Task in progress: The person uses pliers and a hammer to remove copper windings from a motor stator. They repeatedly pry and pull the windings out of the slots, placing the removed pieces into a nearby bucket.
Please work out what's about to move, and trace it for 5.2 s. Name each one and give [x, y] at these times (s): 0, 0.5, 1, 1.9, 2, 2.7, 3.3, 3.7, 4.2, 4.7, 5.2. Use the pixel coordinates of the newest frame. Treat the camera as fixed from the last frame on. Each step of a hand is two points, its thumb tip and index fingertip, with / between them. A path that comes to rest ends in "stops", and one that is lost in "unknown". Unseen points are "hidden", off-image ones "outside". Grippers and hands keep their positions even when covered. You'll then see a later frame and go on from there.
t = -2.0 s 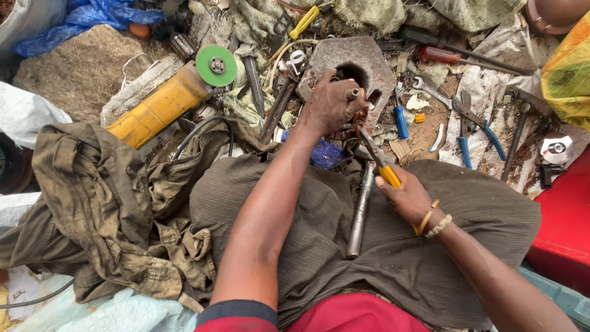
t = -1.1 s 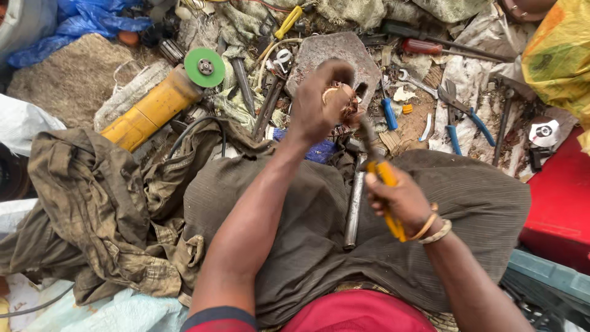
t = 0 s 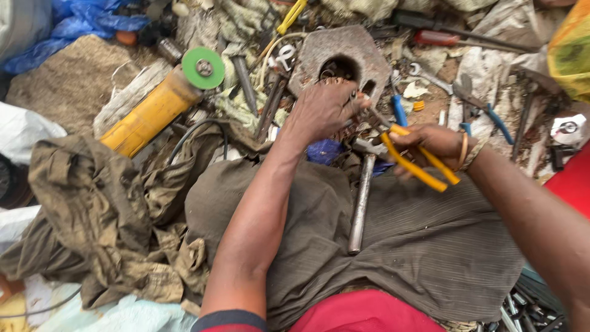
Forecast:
yellow-handled pliers: [402, 144] [391, 123] [388, 168] [363, 205] [374, 195] [407, 132] [408, 113] [397, 125] [406, 128] [367, 159] [397, 128]
copper-wound motor stator: [345, 109] [347, 104] [348, 108] [336, 103] [336, 103] [342, 103] [342, 104] [342, 105] [340, 103] [335, 98] [335, 103]
left hand: [366, 101]/[343, 103] [359, 85]/[341, 91] [357, 101]/[343, 109] outside outside [351, 93]/[354, 87] [362, 94]/[360, 89] [363, 89]/[358, 88] [358, 90]/[356, 92] [349, 89]/[338, 113] [323, 70]/[308, 74]
right hand: [393, 135]/[385, 146] [406, 131]/[405, 119] [378, 184]/[382, 167] [358, 207]/[340, 195] [374, 192]/[355, 183] [402, 141]/[400, 119] [423, 115]/[391, 98] [403, 134]/[394, 118] [398, 123]/[396, 131] [365, 168]/[354, 152] [400, 139]/[395, 121]

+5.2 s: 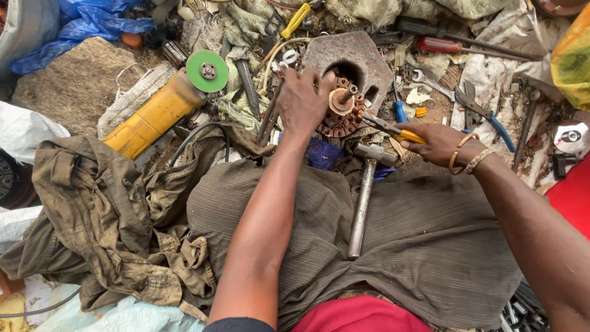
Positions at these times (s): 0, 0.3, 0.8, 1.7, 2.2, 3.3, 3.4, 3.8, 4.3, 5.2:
yellow-handled pliers: [399, 134] [398, 126] [380, 140] [328, 228] [470, 143] [513, 130] [513, 129] [493, 131] [459, 129] [408, 135]
copper-wound motor stator: [337, 108] [337, 108] [336, 105] [336, 105] [336, 105] [327, 103] [328, 103] [332, 108] [332, 108] [287, 67]
hexagonal metal block with hole: [347, 72] [347, 72] [347, 72] [347, 72] [347, 72] [347, 72] [347, 72] [347, 72] [347, 72] [339, 84]
left hand: [326, 75]/[310, 79] [326, 80]/[316, 82] [322, 77]/[316, 81] [264, 108]/[262, 131] unknown
right hand: [401, 145]/[397, 126] [399, 136]/[393, 122] [376, 151]/[379, 126] [329, 218]/[315, 188] [457, 126]/[450, 110] [444, 110]/[436, 103] [444, 110]/[436, 103] [446, 111]/[439, 104] [435, 112]/[433, 109] [351, 56]/[333, 48]

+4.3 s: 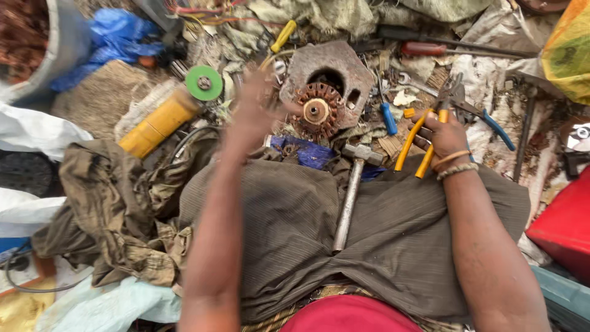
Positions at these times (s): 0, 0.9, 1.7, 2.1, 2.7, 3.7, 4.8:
yellow-handled pliers: [431, 123] [386, 126] stops
copper-wound motor stator: [316, 111] [275, 76] [287, 77] [287, 77] [273, 71] [274, 75] [282, 75]
left hand: [286, 113]/[264, 78] [277, 61]/[278, 61] [290, 60]/[288, 63] [297, 62]/[293, 63] [275, 52]/[274, 54] [280, 58]/[277, 58] [290, 60]/[281, 54]
right hand: [428, 113]/[426, 110] [339, 64]/[321, 58] [369, 115]/[362, 115] [370, 112]/[360, 100] [309, 118]/[297, 101] [332, 125]/[330, 109] [326, 71]/[329, 72]

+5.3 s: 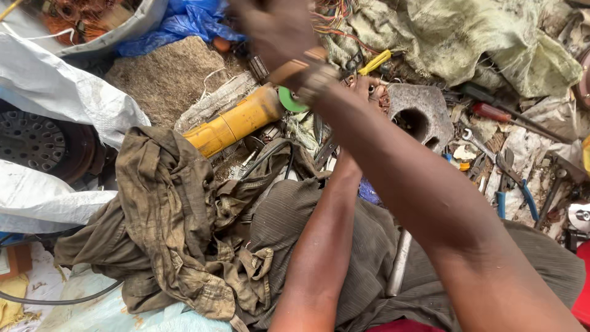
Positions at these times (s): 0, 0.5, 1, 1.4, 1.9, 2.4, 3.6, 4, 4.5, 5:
copper-wound motor stator: [368, 96] [357, 103] [360, 103] [357, 103] [354, 101] [368, 106] [402, 146] stops
blue-handled screwdriver: [448, 157] [448, 157] [448, 157] [448, 157] [448, 157] [448, 157] [448, 157] [470, 161] [479, 194] [468, 180]
small metal ring: [393, 123] [393, 123] [400, 144] [407, 161] [416, 177] hidden hidden hidden hidden hidden
left hand: [386, 86]/[379, 80] [363, 89]/[358, 88] [365, 87]/[358, 88] [363, 85]/[357, 87] [359, 85]/[355, 86] [371, 101]/[365, 86] [411, 125]/[402, 119] [419, 117]/[408, 124] [413, 113]/[404, 120] [416, 110]/[404, 114]
right hand: outside/[258, 6] [406, 128]/[409, 128] [391, 124]/[393, 126] [408, 162]/[404, 152] [426, 189]/[414, 167] [345, 157]/[380, 111] [450, 168]/[452, 166] [458, 167]/[460, 169] [456, 196]/[459, 184] [451, 185]/[448, 174]

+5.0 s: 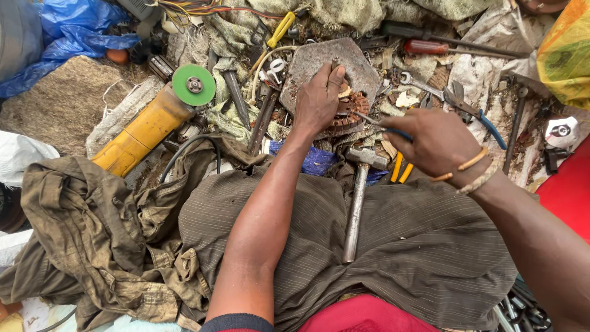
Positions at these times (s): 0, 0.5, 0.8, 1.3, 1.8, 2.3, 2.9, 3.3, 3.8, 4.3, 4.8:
blue-handled screwdriver: [391, 130] [385, 148] [380, 124] [397, 153] [383, 144] [371, 104] [383, 154] [369, 128] [390, 156] [373, 157] [372, 113]
left hand: [339, 68]/[337, 74] [341, 76]/[339, 83] [347, 92]/[344, 92] [351, 85]/[341, 92] [348, 82]/[339, 90] [346, 83]/[339, 87] [348, 76]/[341, 85] [347, 77]/[342, 81] [356, 79]/[346, 85] [356, 80]/[346, 88] [355, 84]/[347, 87]
right hand: [387, 137]/[386, 126] [375, 150]/[375, 136] [376, 130]/[373, 124] [389, 156]/[388, 142] [375, 153]/[374, 137] [372, 115]/[366, 113] [373, 158]/[373, 142] [365, 136]/[363, 129] [377, 160]/[378, 145] [367, 163]/[369, 146] [364, 130]/[362, 123]

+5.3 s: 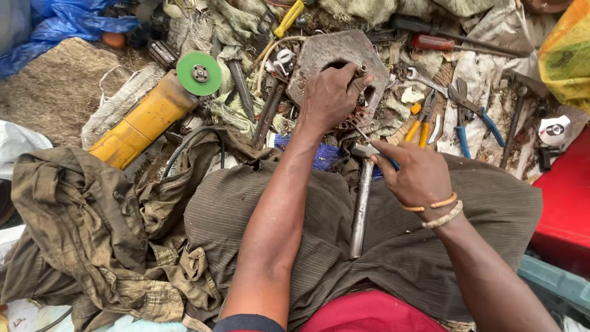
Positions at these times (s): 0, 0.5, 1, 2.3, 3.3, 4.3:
blue-handled screwdriver: [383, 153] [370, 144] [381, 112] [394, 144] [391, 129] [365, 141]
right hand: [374, 160]/[375, 143] [364, 155]/[365, 136] [372, 125]/[370, 114] [379, 151]/[380, 135] [380, 139]/[377, 122] [359, 151]/[360, 133]

